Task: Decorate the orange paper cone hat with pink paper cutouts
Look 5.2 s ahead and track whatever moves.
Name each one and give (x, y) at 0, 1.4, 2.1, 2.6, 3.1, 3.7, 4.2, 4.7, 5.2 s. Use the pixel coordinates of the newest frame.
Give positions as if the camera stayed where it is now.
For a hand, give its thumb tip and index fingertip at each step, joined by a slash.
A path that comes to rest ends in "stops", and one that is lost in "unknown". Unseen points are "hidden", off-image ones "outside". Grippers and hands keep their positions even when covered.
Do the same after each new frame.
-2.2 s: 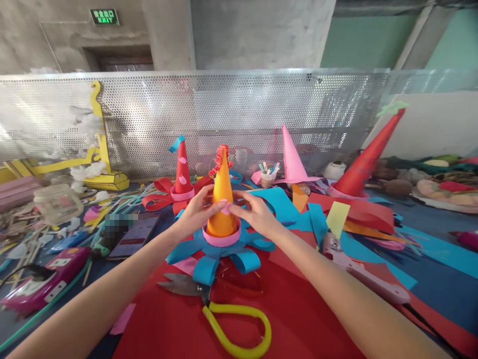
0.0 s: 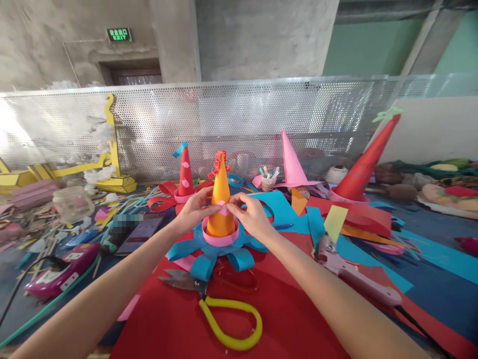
orange paper cone hat with blue loops: (221, 222) (219, 224) (219, 219) (216, 235) (211, 232) stops
pink hot glue gun: (347, 268) hidden hidden (302, 232) (260, 226) (245, 227) (243, 226) (244, 229) (260, 227)
left hand: (222, 206)/(223, 189) (220, 221)/(215, 191) (221, 218)/(224, 192) (210, 239)/(223, 208) (203, 211)/(219, 202) (202, 212)/(219, 201) (204, 212)/(219, 201) (206, 211)/(220, 200) (209, 208)/(219, 202)

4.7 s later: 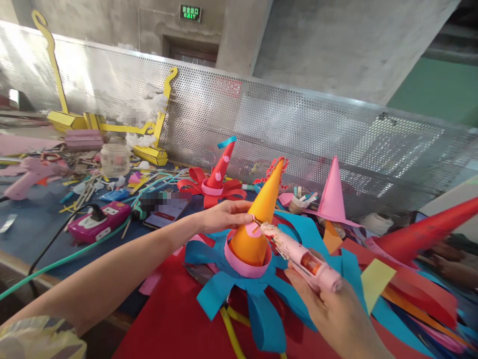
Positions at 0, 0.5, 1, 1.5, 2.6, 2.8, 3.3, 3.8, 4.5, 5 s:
pink hot glue gun: (302, 259) (319, 264) (323, 265) (320, 265) (309, 263) (309, 265) (321, 274) (333, 275) (329, 272) (312, 265)
left hand: (254, 220)/(265, 211) (257, 218)/(263, 214) (258, 218)/(264, 214) (258, 221)/(265, 213) (258, 228)/(265, 215) stops
right hand: (290, 268)/(289, 265) (301, 277)/(297, 270) (303, 281)/(301, 280) (308, 279)/(299, 287) (295, 276)/(304, 303) (294, 280)/(299, 298) (304, 290)/(307, 304) (317, 287)/(309, 304) (314, 283)/(308, 306) (300, 277)/(298, 299)

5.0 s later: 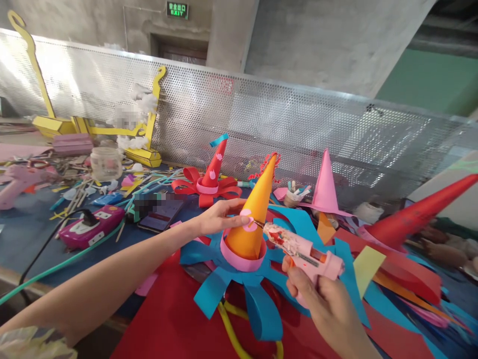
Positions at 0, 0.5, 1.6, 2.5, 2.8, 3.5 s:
pink hot glue gun: (303, 255) (302, 255) (309, 259) (322, 259) (328, 260) (388, 287)
left hand: (252, 221)/(259, 210) (253, 222)/(259, 211) (255, 220)/(258, 212) (254, 216)/(257, 210) (246, 219)/(256, 211) (266, 225)/(257, 202)
right hand: (292, 267)/(291, 289) (291, 267)/(293, 293) (294, 270)/(290, 285) (309, 271)/(306, 292) (316, 274)/(316, 294) (365, 299)/(356, 309)

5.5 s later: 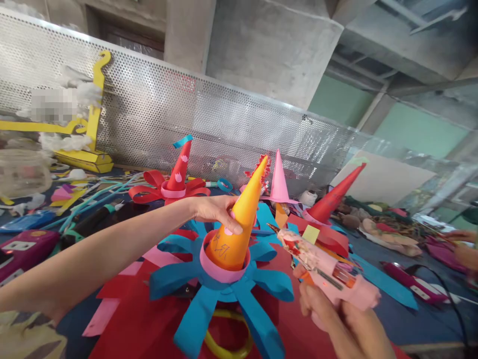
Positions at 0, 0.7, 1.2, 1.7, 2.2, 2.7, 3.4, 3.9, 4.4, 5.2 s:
orange paper cone hat with blue loops: (229, 247) (236, 258) stops
pink hot glue gun: (325, 271) (300, 278) (292, 279) (289, 276) (289, 282) (287, 284) (342, 298) (293, 283) (291, 274) (291, 270)
left hand: (243, 237)/(255, 219) (235, 234)/(256, 224) (239, 235)/(259, 229) (241, 237)/(261, 228) (242, 236)/(260, 230) (239, 236)/(259, 229) (237, 235)/(258, 229) stops
right hand: (306, 293)/(310, 307) (294, 288)/(286, 271) (291, 289)/(286, 266) (295, 285)/(283, 273) (295, 293)/(286, 278) (296, 295)/(281, 277) (323, 305)/(319, 282) (292, 295)/(287, 269) (293, 283)/(286, 267) (284, 282)/(281, 264)

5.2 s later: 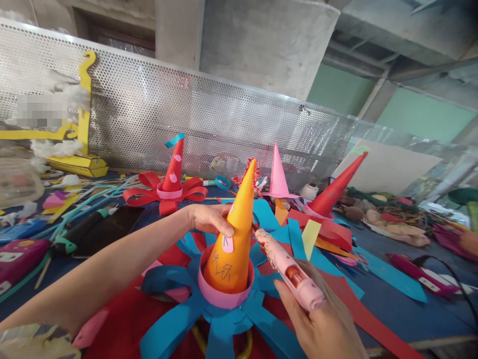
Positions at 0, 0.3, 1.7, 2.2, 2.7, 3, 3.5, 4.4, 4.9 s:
orange paper cone hat with blue loops: (229, 262) (229, 263) (229, 261) (229, 260) (228, 261) (225, 250) stops
pink hot glue gun: (288, 269) (288, 279) hidden hidden (335, 293) (329, 280) (315, 284) stops
left hand: (228, 239)/(250, 226) (228, 238)/(250, 228) (227, 236)/(251, 230) (226, 237)/(249, 227) (227, 237)/(250, 227) (228, 232)/(250, 218) (222, 237)/(245, 217) (225, 245)/(242, 211) (216, 233)/(231, 208)
right hand: (281, 282)/(277, 263) (278, 291)/(274, 275) unknown

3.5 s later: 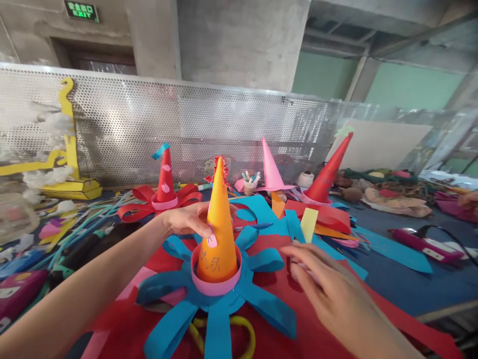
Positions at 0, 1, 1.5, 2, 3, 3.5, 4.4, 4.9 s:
pink hot glue gun: (306, 273) (306, 273) (306, 273) (306, 273) (306, 273) (306, 273) (294, 263) (311, 255)
left hand: (210, 239)/(234, 215) (216, 246)/(232, 210) (205, 235)/(219, 209) (180, 204)/(176, 209) unknown
right hand: (296, 263)/(281, 253) (242, 241)/(230, 223) (307, 269)/(304, 253) (313, 273)/(307, 262) (226, 226)/(232, 228) (242, 212)/(241, 221) (302, 267)/(294, 260) (301, 272)/(288, 281)

